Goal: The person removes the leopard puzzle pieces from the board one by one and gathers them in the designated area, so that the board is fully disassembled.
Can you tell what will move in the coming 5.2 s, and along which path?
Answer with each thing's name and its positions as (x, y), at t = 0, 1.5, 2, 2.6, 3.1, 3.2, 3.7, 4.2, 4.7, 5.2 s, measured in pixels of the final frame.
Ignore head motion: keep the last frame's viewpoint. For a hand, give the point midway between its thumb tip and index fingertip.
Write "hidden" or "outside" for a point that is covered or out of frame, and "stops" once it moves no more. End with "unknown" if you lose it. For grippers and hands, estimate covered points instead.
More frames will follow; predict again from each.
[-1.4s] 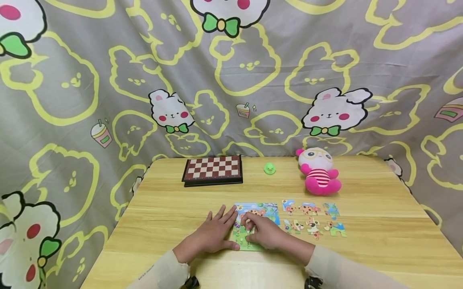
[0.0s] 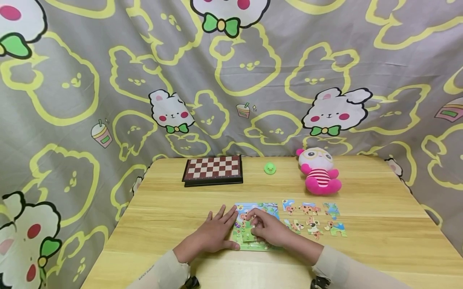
green grass corner puzzle piece: (247, 233) (279, 242) (293, 247) (295, 250) (295, 251) (295, 251) (295, 251) (295, 255) stops
right hand: (249, 228) (280, 238) (294, 241) (294, 245) (295, 246) (295, 246) (295, 246) (289, 242) (278, 238) (267, 237)

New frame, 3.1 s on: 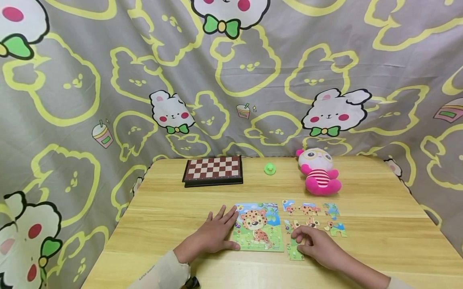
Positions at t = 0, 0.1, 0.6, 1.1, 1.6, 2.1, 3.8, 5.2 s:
right hand: (295, 246) (295, 246) (295, 245) (289, 242) (278, 238) (267, 237) (260, 239) (259, 239)

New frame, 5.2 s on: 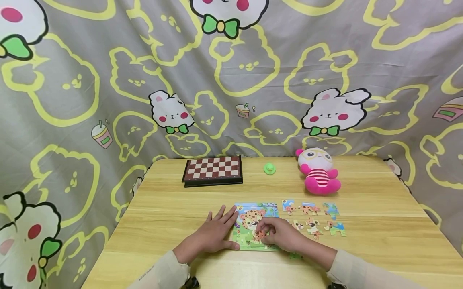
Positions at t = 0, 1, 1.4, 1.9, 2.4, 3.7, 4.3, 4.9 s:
leopard body puzzle piece: (259, 235) (262, 236) (269, 237) (285, 239) (301, 243) (316, 250) (317, 251) (316, 254)
right hand: (259, 239) (263, 236) (271, 236) (287, 237) (304, 240) (321, 250) (321, 248) (307, 242)

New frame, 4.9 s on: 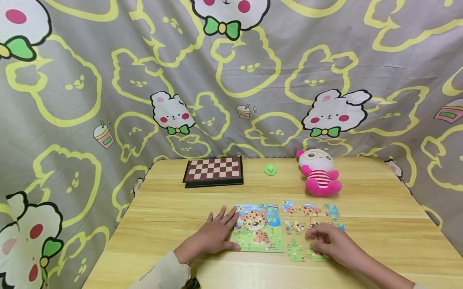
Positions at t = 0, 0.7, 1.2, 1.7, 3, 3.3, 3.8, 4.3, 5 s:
green and brown corner puzzle piece: (276, 241) (276, 241) (276, 241) (275, 238) (275, 237) (281, 237) (299, 239) (322, 244) (345, 250)
right hand: (308, 243) (282, 238) (271, 240) (271, 240) (275, 234) (282, 233) (299, 235) (322, 238) (346, 245)

